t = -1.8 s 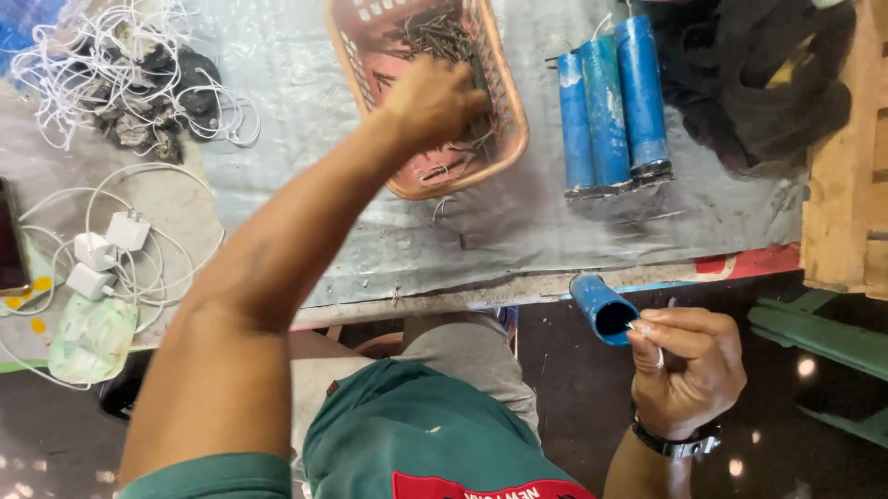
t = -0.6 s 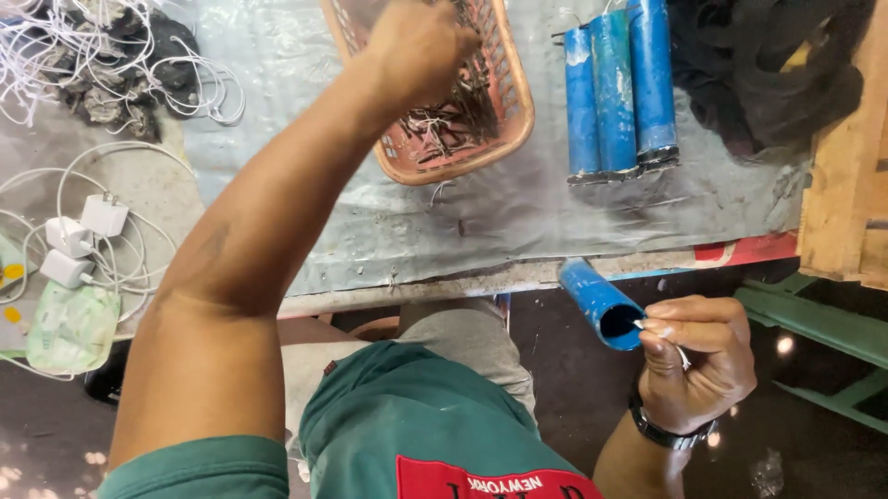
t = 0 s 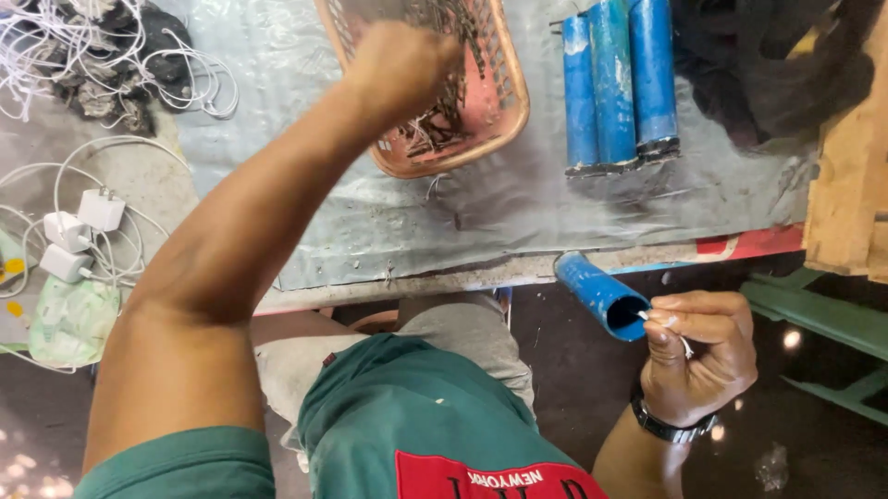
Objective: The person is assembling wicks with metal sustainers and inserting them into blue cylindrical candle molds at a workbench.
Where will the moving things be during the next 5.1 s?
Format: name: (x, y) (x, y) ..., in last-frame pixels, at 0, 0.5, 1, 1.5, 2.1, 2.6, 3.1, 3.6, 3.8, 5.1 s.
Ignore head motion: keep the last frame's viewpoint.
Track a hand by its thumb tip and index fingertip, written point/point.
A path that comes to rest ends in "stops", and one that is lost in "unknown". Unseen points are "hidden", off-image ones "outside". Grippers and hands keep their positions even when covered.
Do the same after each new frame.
blue cylindrical candle mold with wick: (602, 295) (594, 285) (592, 317) (532, 329) (531, 365) (490, 352) (320, 283) (336, 279) (346, 278) (329, 281)
thin metal nail: hidden hidden hidden hidden hidden (384, 164) (285, 328) (317, 310) (331, 303) (345, 281)
right hand: (656, 318)/(663, 324) (646, 313)/(656, 318) (641, 339)/(649, 347) (583, 353)/(594, 357) (575, 393)/(582, 397) (515, 359)/(523, 357) (341, 281)/(358, 279) (350, 276)/(367, 271) (355, 276)/(374, 270) (337, 262)/(346, 256)

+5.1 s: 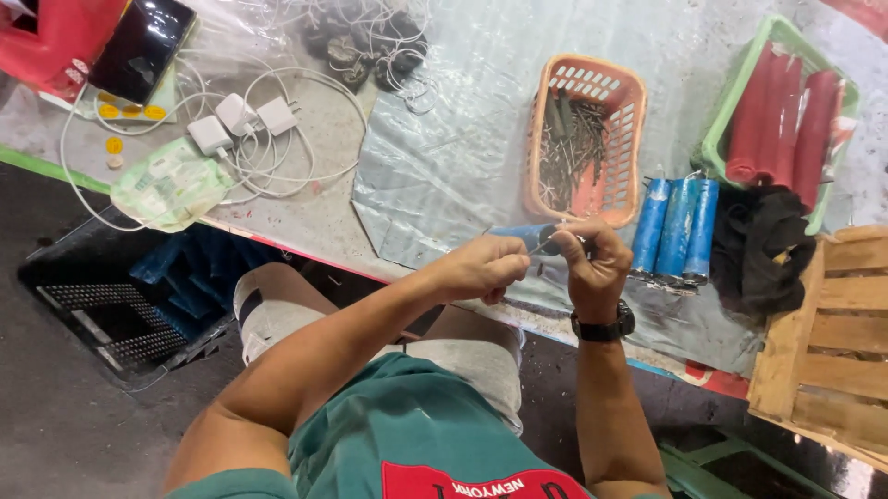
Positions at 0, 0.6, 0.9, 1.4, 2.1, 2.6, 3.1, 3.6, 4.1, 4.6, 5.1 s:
blue cylindrical candle mold with wick: (530, 240) (532, 243) (539, 240) (554, 230) (533, 238) (533, 234) (523, 249) (523, 246) (530, 247) (536, 248) (611, 258)
thin metal nail: (540, 245) (535, 240) (538, 237) (553, 227) (546, 238) (553, 240) (532, 259) (538, 259) (546, 265) (562, 264) (717, 269)
left hand: (528, 264)/(523, 277) (521, 246)/(519, 268) (526, 245)/(521, 265) (541, 236)/(540, 254) (528, 246)/(503, 274) (528, 248)/(506, 275) (505, 271)/(499, 293) (516, 269)/(502, 298) (521, 276)/(507, 301) (524, 269)/(513, 297) (532, 278)/(535, 208)
right hand: (557, 227)/(557, 227) (519, 258)/(543, 209) (526, 247)/(538, 218) (534, 238)/(549, 214) (554, 232)/(550, 228) (550, 242)/(554, 231) (516, 260)/(534, 226) (517, 260)/(535, 230) (522, 257)/(543, 230) (547, 253)/(567, 229) (668, 281)/(664, 240)

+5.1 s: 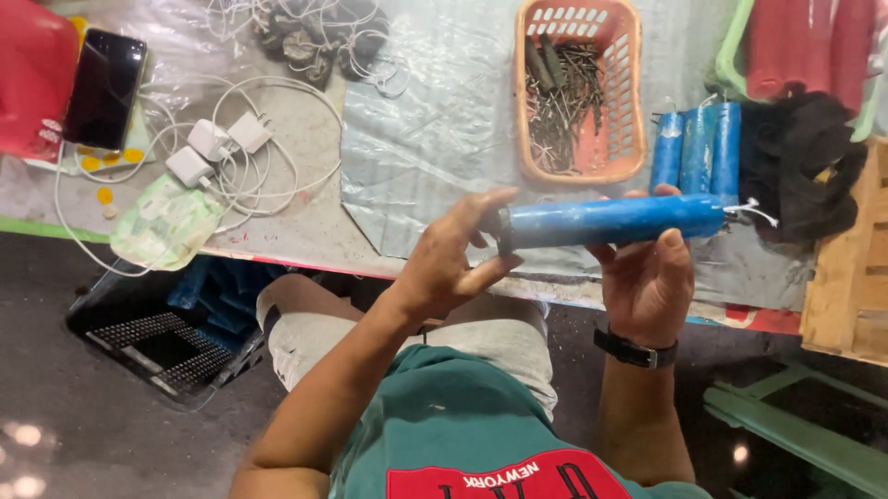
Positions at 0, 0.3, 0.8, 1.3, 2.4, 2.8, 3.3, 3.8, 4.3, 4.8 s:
blue cylindrical candle mold with wick: (610, 220) (625, 244) (598, 262) (679, 189) (645, 183) stops
thin metal nail: (730, 216) (752, 275) hidden hidden hidden hidden hidden hidden hidden hidden
left hand: (520, 264)/(511, 187) (526, 273)/(518, 200) (514, 278)/(519, 217) (437, 277)/(432, 234) (148, 139)/(176, 138) (137, 146)/(159, 102) (180, 171)/(199, 126) (232, 206)/(249, 169) (288, 193)/(308, 153) (81, 408)/(97, 373)
right hand: (674, 239)/(666, 191) (677, 271)/(694, 211) (634, 286)/(646, 231) (687, 163)/(728, 147) (357, 399)/(291, 392) (362, 465)/(287, 458) (565, 450)/(432, 467) outside outside (769, 373)/(668, 326)

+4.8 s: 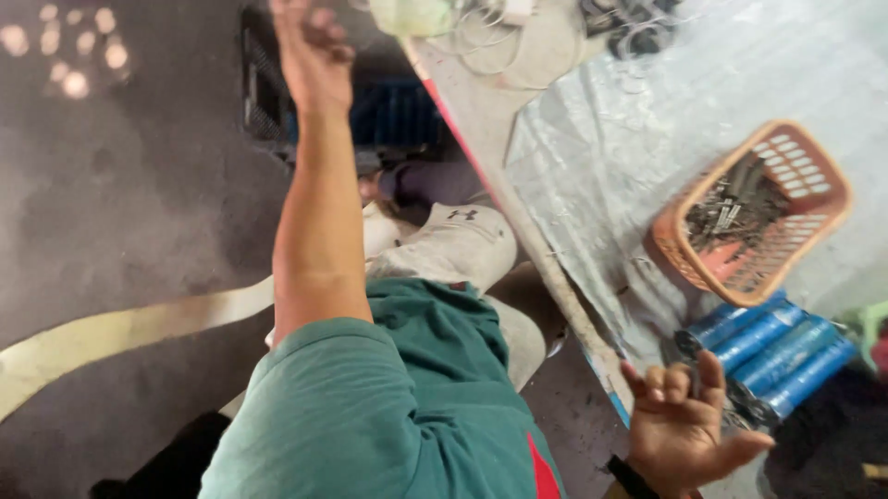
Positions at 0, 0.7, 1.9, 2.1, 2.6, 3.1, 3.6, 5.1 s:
left hand: (274, 5)/(301, 2) (264, 121)/(242, 126) (281, 162)/(280, 176) (271, 161)/(266, 180) (228, 14)/outside outside (589, 11)/(589, 4) (621, 12)/outside

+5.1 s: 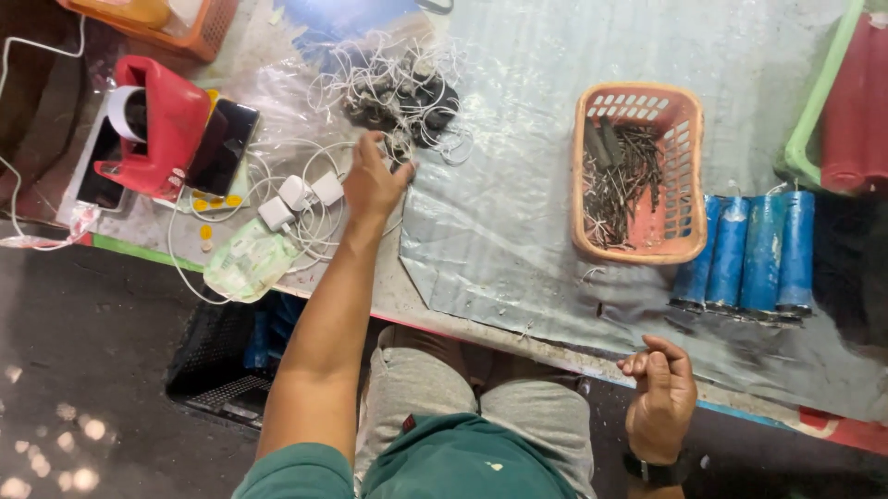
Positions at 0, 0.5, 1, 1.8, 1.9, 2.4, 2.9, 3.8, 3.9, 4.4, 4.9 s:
round metal sustainer with white wick: (398, 144) (408, 143) (436, 226) (482, 277) (487, 283) (511, 309) (517, 317) (453, 291) (454, 290) (442, 287) (402, 273)
left hand: (408, 155)/(379, 136) (397, 84)/(400, 88) (431, 141)/(453, 135) (543, 294)/(582, 266) (530, 279)/(565, 243) (509, 341)/(507, 281) (511, 335)/(515, 289) (462, 306)/(463, 272) (462, 304)/(462, 269) (458, 301)/(452, 271) (421, 286)/(407, 256)
right hand: (659, 352)/(647, 340) (626, 348)/(615, 331) (480, 255)/(490, 226) (475, 316)/(471, 300) (486, 319)/(485, 298) (518, 294)/(508, 293) (516, 304)/(505, 305) (564, 290)/(549, 280) (561, 293)/(551, 282) (473, 322)/(465, 311) (462, 311)/(452, 305)

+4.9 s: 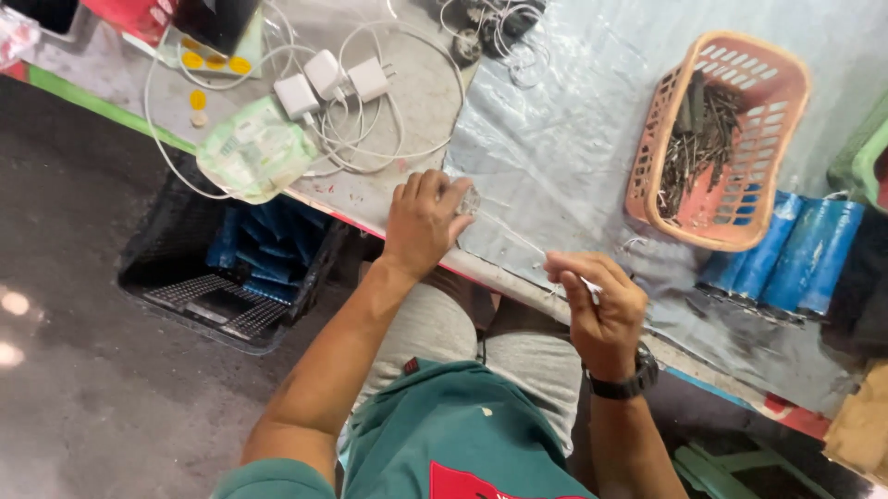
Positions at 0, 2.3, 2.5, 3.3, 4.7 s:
round metal sustainer with white wick: (466, 202) hidden hidden (448, 204) (448, 204)
blue cylindrical candle mold: hidden hidden hidden (211, 210) (595, 297)
left hand: (470, 219)/(465, 182) (325, 229)/(320, 236) (325, 235)/(323, 246) (293, 248)/(262, 230) (609, 344)/(600, 286)

